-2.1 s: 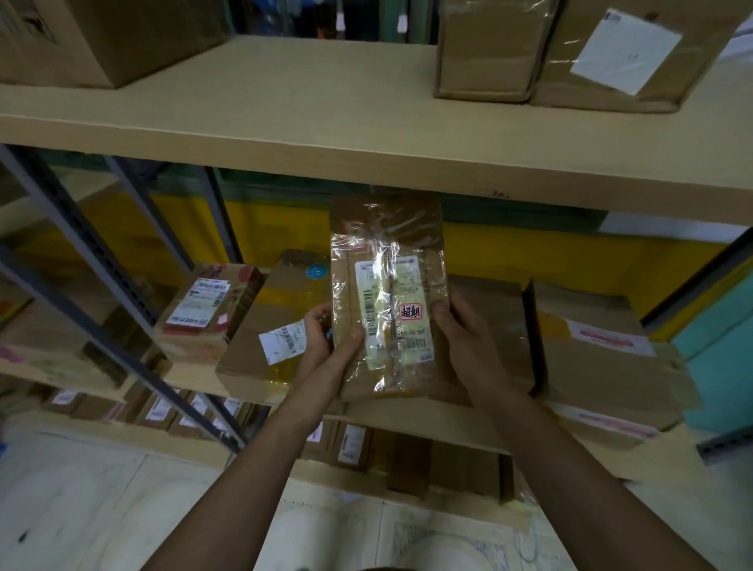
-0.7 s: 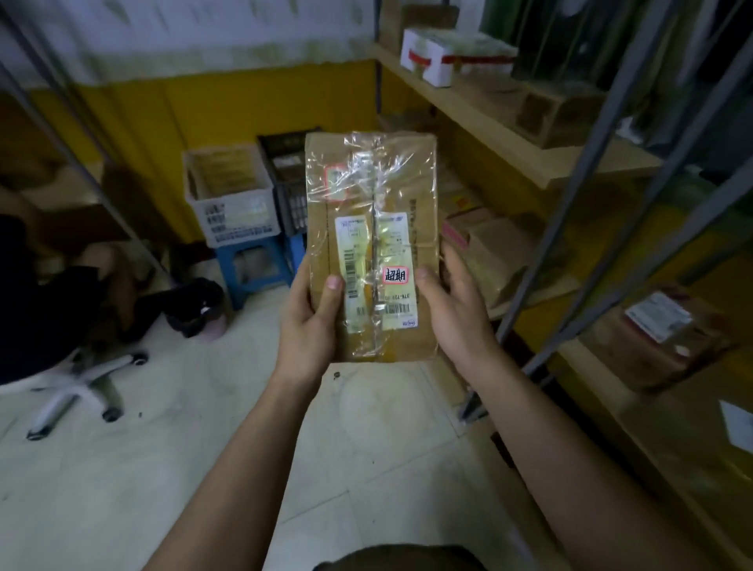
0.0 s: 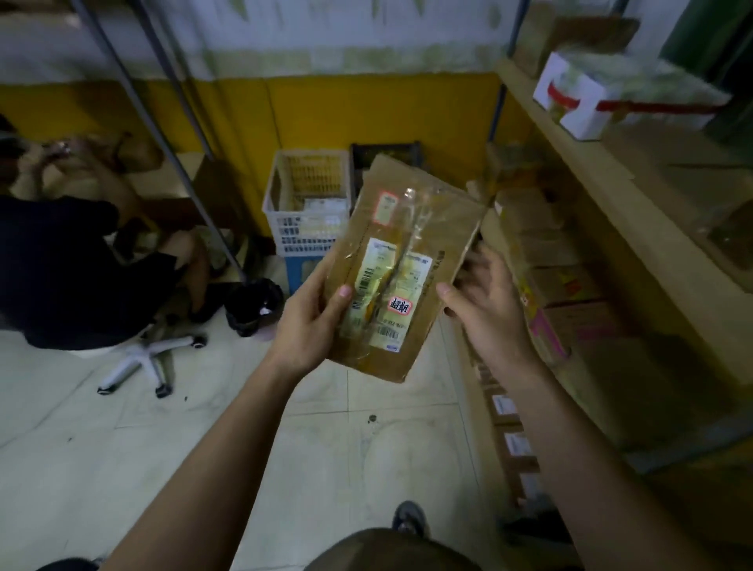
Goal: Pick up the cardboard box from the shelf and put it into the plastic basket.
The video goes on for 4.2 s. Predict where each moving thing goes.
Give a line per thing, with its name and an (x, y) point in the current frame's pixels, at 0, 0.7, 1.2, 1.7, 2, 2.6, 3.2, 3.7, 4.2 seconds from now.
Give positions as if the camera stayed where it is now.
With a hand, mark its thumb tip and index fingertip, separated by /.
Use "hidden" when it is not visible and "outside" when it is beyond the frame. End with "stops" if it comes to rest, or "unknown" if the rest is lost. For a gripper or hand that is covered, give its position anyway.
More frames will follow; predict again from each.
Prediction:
flat glossy taped cardboard box with split yellowish label: (402, 268) (409, 132) (376, 60) (388, 87) (389, 113) (391, 159) (389, 205) (388, 209) (387, 176)
left hand: (348, 285)/(343, 250) (377, 149)/(350, 139) (346, 93)/(339, 91) (364, 109)/(350, 93) (366, 127)/(354, 120) (370, 168)/(365, 169) (384, 208)/(372, 201) (386, 204)/(375, 210) (371, 161)/(372, 156)
right hand: (437, 285)/(463, 243) (461, 146)/(463, 144) (424, 74)/(426, 86) (420, 104)/(430, 108) (413, 131)/(415, 133) (410, 166)/(420, 164) (406, 217)/(416, 212) (404, 216)/(410, 215) (403, 172)/(409, 166)

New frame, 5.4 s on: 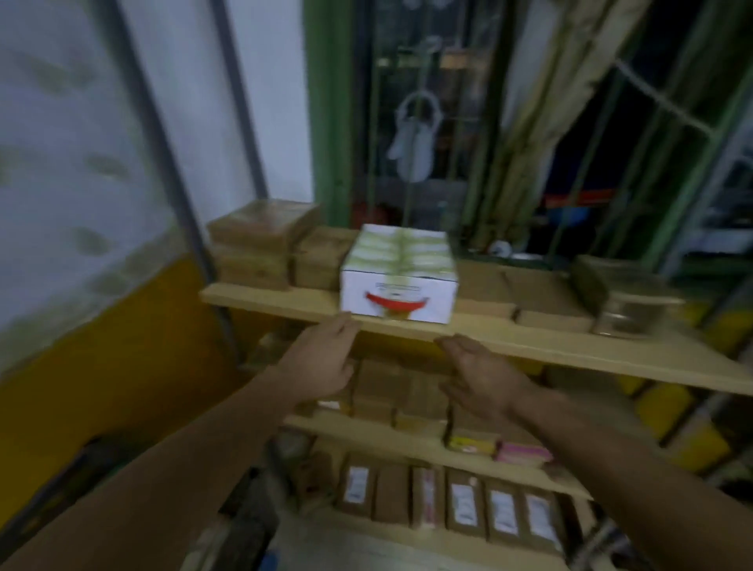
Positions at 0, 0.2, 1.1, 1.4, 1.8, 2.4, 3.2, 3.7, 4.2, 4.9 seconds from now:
left hand: (352, 360)/(362, 317) (517, 369)/(540, 322) outside outside outside outside outside outside outside outside
right hand: (442, 380)/(439, 336) (629, 409)/(623, 353) outside outside outside outside outside outside outside outside

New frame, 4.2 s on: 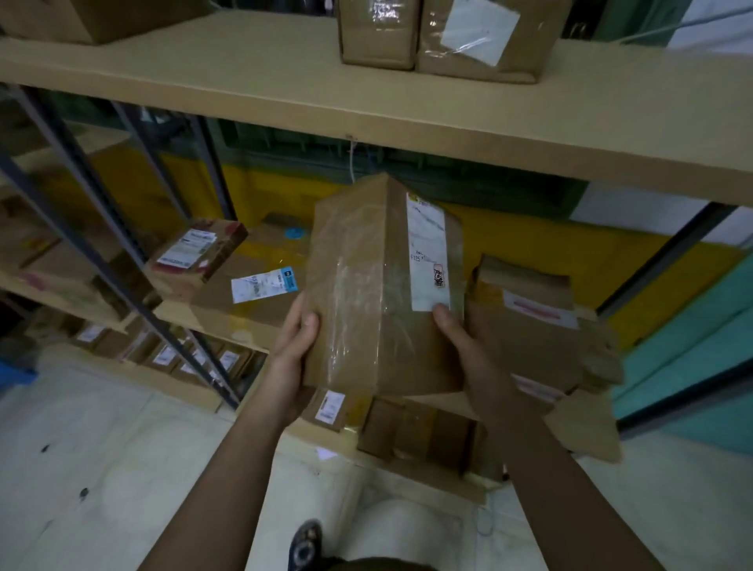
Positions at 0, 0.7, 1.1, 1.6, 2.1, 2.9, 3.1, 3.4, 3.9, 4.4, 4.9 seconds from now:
clear-taped cardboard box with white label: (384, 288) (386, 301) (229, 303) outside outside outside outside outside outside outside outside
left hand: (319, 312)/(321, 282) (345, 322)/(322, 298) (171, 328)/(159, 299) outside outside outside outside outside outside outside outside
right hand: (432, 306)/(436, 288) (413, 317)/(430, 277) (264, 315)/(280, 267) outside outside outside outside outside outside outside outside

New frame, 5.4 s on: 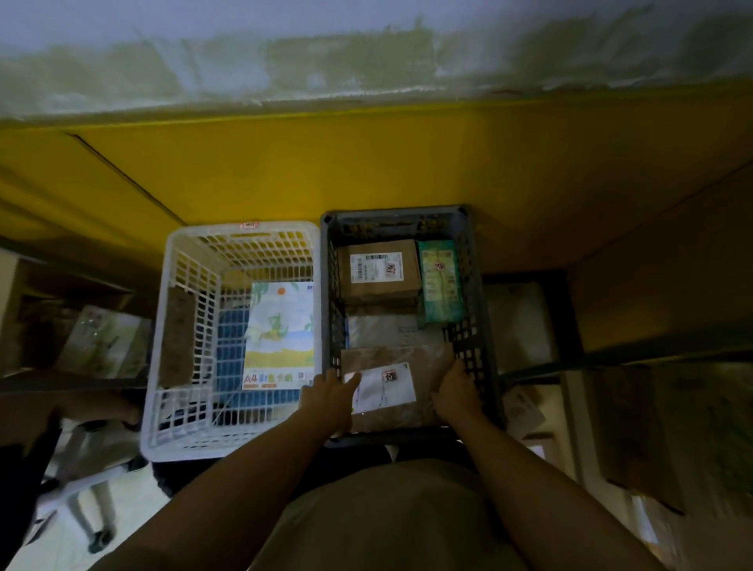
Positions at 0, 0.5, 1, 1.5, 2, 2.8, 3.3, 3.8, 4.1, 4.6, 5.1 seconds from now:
left hand: (347, 427)/(354, 370) (350, 349)/(365, 298) outside/(601, 561) unknown
right hand: (437, 387)/(459, 362) (469, 376)/(498, 341) outside unknown

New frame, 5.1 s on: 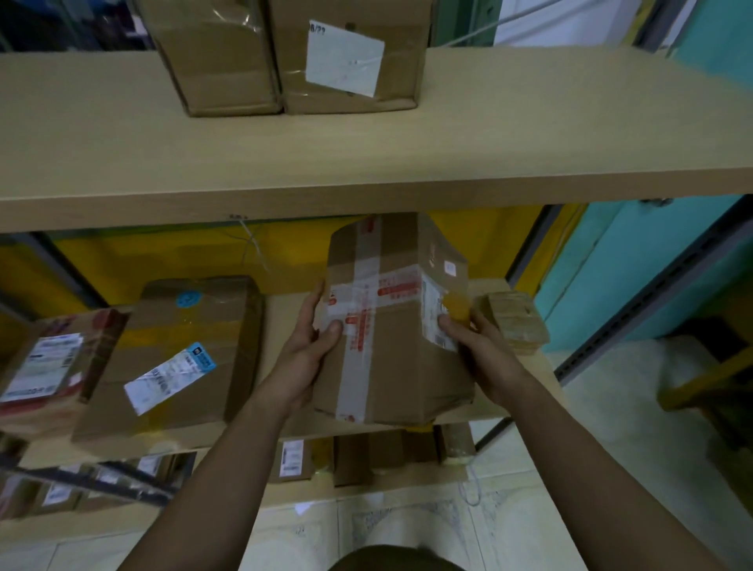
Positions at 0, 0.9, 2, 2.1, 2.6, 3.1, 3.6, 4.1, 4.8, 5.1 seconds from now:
cardboard box with orange and red-white tape: (393, 318) (370, 336) outside outside outside outside outside outside outside outside
left hand: (342, 325)/(330, 287) (332, 337)/(323, 326) unknown
right hand: (434, 321)/(447, 307) (408, 330)/(417, 292) outside outside unknown

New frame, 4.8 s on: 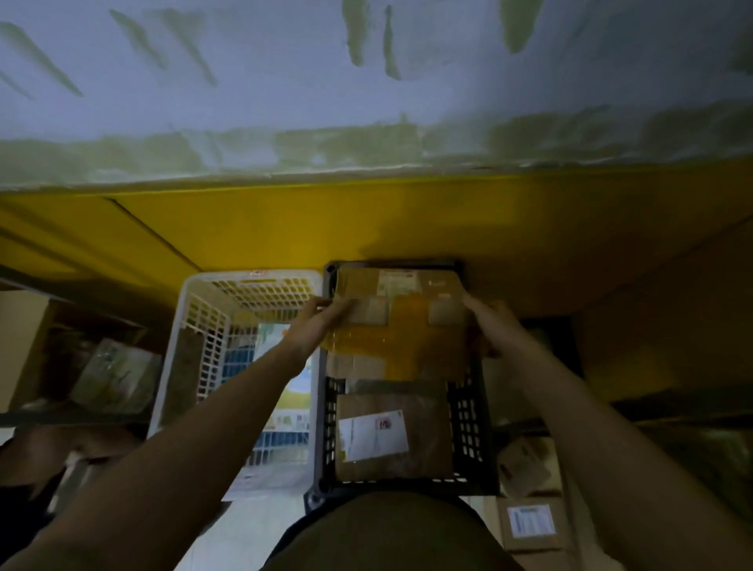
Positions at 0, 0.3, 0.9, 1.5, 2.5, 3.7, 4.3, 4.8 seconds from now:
left hand: (348, 301)/(336, 303) (365, 316)/(344, 290) (365, 300)/(352, 301) (367, 326)/(343, 303) (351, 323)/(341, 292) outside unknown
right hand: (457, 290)/(476, 305) (446, 306)/(459, 294) (441, 311)/(455, 297) (436, 323)/(443, 312) (457, 328)/(480, 291) unknown

